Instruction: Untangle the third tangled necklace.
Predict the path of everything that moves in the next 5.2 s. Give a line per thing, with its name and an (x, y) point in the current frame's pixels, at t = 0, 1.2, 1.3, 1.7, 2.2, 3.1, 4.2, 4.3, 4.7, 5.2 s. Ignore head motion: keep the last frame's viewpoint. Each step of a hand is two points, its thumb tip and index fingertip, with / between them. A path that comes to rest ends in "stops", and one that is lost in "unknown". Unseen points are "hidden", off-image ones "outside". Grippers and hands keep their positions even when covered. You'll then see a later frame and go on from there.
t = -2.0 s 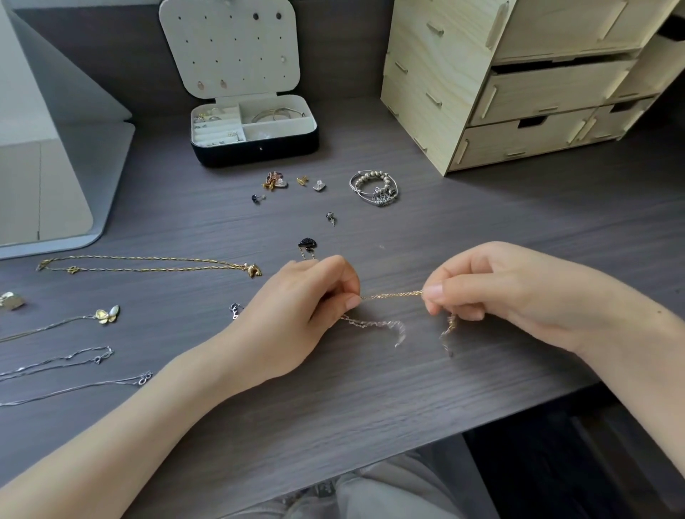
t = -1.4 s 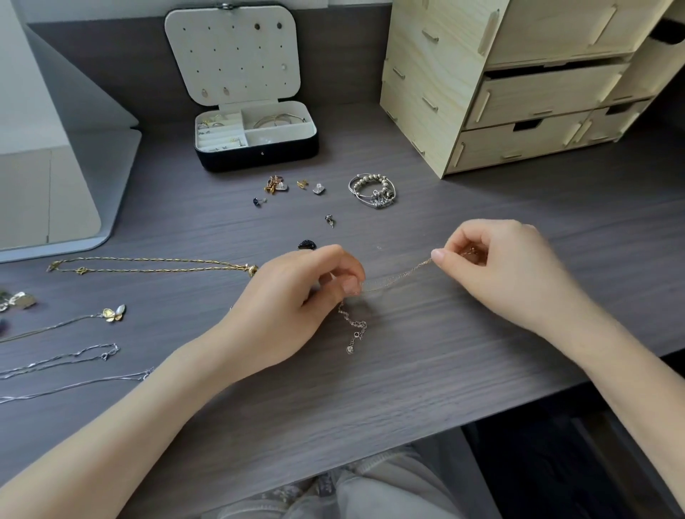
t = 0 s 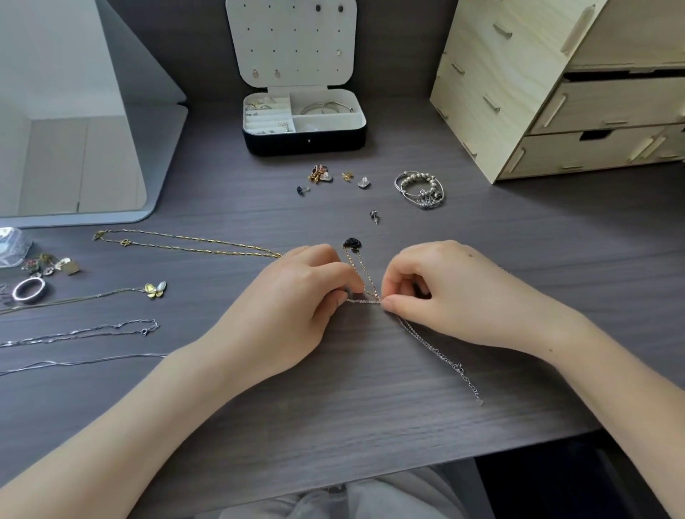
silver chain necklace with beads: (412, 333) (404, 313) (402, 311) (401, 314) (400, 314) (397, 310) (395, 307) (395, 304) (391, 300) (388, 300)
rose-gold necklace with black pendant: (367, 289) (391, 276) (392, 277) (384, 284) (382, 277) (386, 279) (381, 267) (381, 261) stops
left hand: (340, 288)/(357, 290) (398, 269)/(400, 275) (395, 272)/(398, 275) (391, 292)/(391, 293) (390, 287)/(382, 295) (385, 268)/(385, 288) (372, 253)/(385, 264) (374, 247)/(387, 256) (379, 246)/(397, 248) (381, 251)/(393, 260)
right hand: (376, 300)/(384, 304) (391, 285)/(399, 276) (390, 268)/(395, 276) (388, 278)/(393, 282) (383, 271)/(395, 282) (386, 275)/(382, 286) (392, 256)/(384, 265) (387, 255)/(382, 269) (381, 250)/(377, 264) (386, 258)/(378, 269)

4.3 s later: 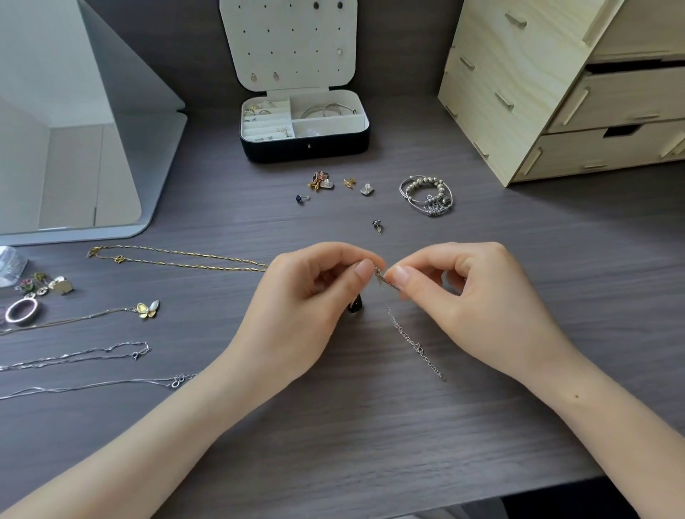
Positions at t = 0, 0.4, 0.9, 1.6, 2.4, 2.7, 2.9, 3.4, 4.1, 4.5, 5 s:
silver chain necklace with beads: (398, 326) (393, 323) (390, 323) (380, 287) (389, 326) (389, 331) (384, 329) (384, 341) (379, 337) (375, 339) (369, 337)
rose-gold necklace with black pendant: (382, 278) (384, 276) (385, 280) (380, 285) (379, 289) (378, 292) (382, 302) (374, 303) (376, 292) (369, 298) (363, 299)
left hand: (374, 264)/(389, 274) (379, 264)/(399, 266) (381, 269)/(395, 279) (384, 287)/(376, 286) (380, 296)/(373, 303) (367, 300)/(375, 302) (384, 294)/(377, 303) (365, 299)/(367, 307) (381, 291)/(373, 288) (376, 313)/(362, 309) (363, 311)/(347, 315)
right hand: (389, 271)/(384, 287) (382, 267)/(377, 283) (386, 277)/(379, 288) (393, 272)/(394, 287) (385, 284)/(386, 299) (389, 288)/(386, 301) (384, 293)/(387, 309) (376, 297)/(378, 311) (380, 284)/(382, 297) (370, 290)/(372, 301) (355, 290)/(374, 302)

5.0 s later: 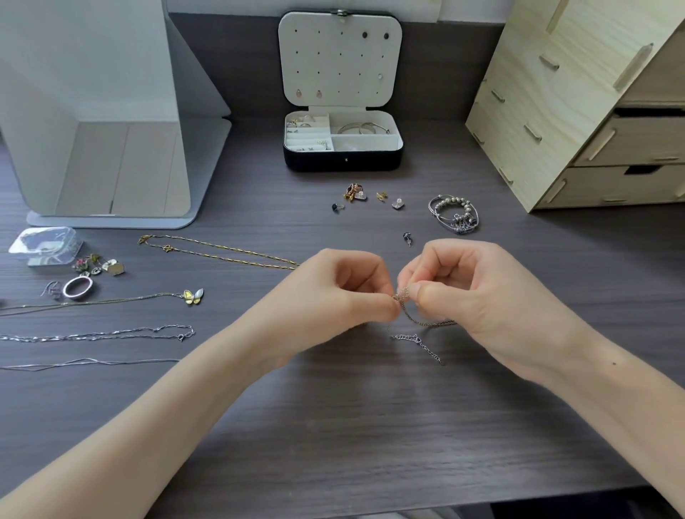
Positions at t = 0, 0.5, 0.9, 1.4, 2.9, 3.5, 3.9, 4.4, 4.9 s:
rose-gold necklace with black pendant: (402, 302) (396, 299) (406, 300) (405, 305) (410, 303) (399, 305) (401, 321) (395, 315) (413, 305)
left hand: (401, 313)/(384, 316) (398, 305)/(381, 317) (413, 304)/(408, 295) (407, 308)/(408, 311) (417, 309)/(412, 308) (401, 305)/(396, 303) (405, 323)/(402, 317) (407, 308)/(405, 315) (412, 306)/(403, 313)
right hand: (395, 293)/(418, 303) (405, 299)/(406, 272) (409, 280)/(406, 262) (413, 293)/(374, 281) (399, 290)/(408, 306) (401, 296)/(403, 315) (397, 269)/(403, 287) (397, 294)/(380, 317) (407, 290)/(407, 309)

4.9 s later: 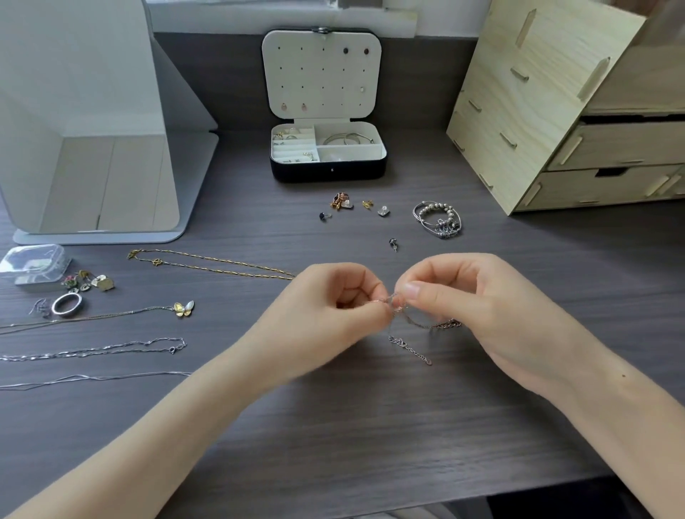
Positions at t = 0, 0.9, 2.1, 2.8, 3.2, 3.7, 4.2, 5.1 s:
silver chain necklace with beads: (398, 340) (418, 257) (362, 298) (428, 328) (409, 287) (388, 287) (403, 281) (386, 291)
rose-gold necklace with black pendant: (398, 308) (391, 300) (367, 314) (392, 352) (383, 342) (374, 327) (382, 328) (373, 327)
left hand: (397, 310)/(390, 317) (379, 297)/(369, 308) (388, 307)/(369, 309) (372, 350)/(372, 338) (369, 314)/(373, 302) (340, 287)/(362, 276) stops
right hand: (391, 294)/(392, 312) (451, 222)/(439, 223) (358, 333)/(363, 327) (485, 340)/(483, 343) (442, 272)/(454, 283) (414, 288)/(412, 281) (423, 361)/(437, 371) (369, 297)/(368, 290)

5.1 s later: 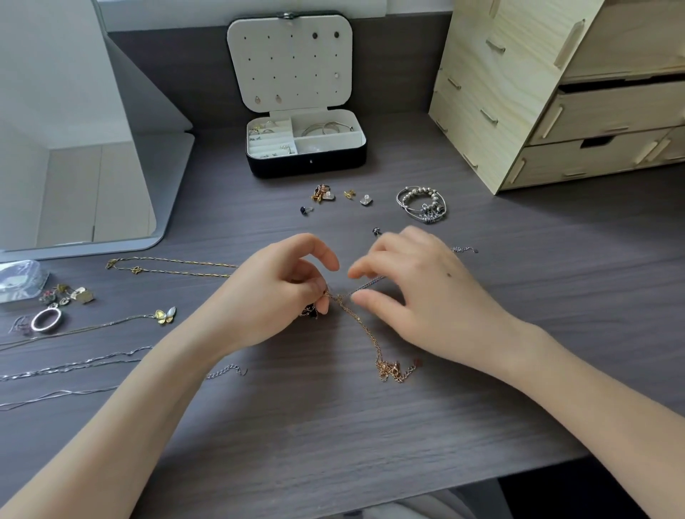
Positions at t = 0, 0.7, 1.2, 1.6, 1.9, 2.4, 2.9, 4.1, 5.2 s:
silver chain necklace with beads: (369, 282) (343, 270) (348, 263) (348, 253) (354, 259) (355, 259) (392, 258) (331, 267) (386, 259)
rose-gold necklace with black pendant: (359, 320) (353, 302) (351, 296) (352, 295) (353, 296) (355, 298) (360, 312) (313, 267) (339, 276)
left hand: (320, 283)/(339, 272) (315, 275)/(342, 261) (314, 277)/(345, 252) (307, 285)/(344, 258) (307, 288)/(342, 259) (325, 289)/(338, 273) (326, 289)/(339, 271) (256, 271)/(304, 227) (317, 276)/(335, 253)
right hand: (351, 290)/(352, 282) (356, 252)/(354, 257) (355, 242)/(358, 247) (354, 235)/(354, 237) (361, 239)/(360, 238) (360, 244)/(362, 238) (394, 398)/(399, 364) (292, 202)/(292, 215) (353, 332)/(355, 324)

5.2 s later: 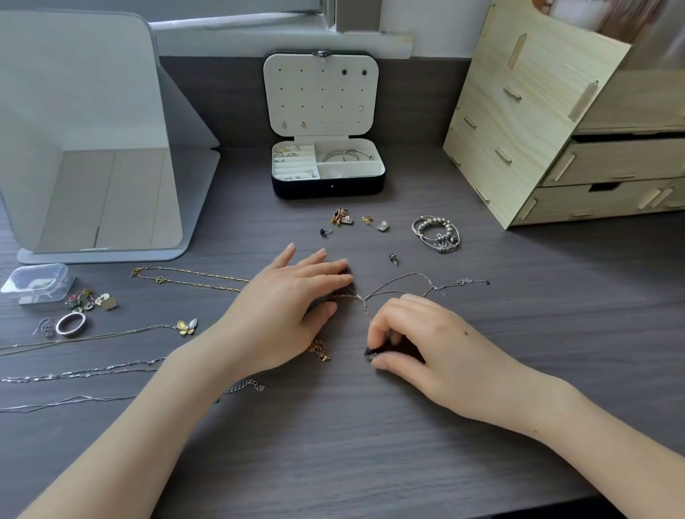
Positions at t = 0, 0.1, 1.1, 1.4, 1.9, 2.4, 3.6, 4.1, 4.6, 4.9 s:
silver chain necklace with beads: (401, 285) (400, 284) (380, 286) (373, 286) (401, 214) (317, 255) (170, 469) stops
rose-gold necklace with black pendant: (359, 300) (359, 299) (341, 295) (337, 297) (335, 300) (335, 300) (335, 300) (335, 300) (341, 294) (335, 298)
left hand: (336, 298)/(353, 275) (333, 303)/(351, 288) (341, 260)/(339, 254) (334, 252)/(330, 253) (370, 173)/(381, 179) (198, 183)/(216, 189) (73, 342)/(83, 349) (320, 304)/(301, 313) (319, 342)/(294, 320) (309, 284)/(293, 274)
right hand: (369, 355)/(372, 347) (373, 351)/(366, 343) (365, 232)/(354, 229) (363, 243)/(356, 237) (382, 248)/(344, 216) (410, 285)/(398, 308) (348, 353)/(350, 364) (388, 268)/(387, 258) (369, 242)/(368, 235) (440, 204)/(431, 210)

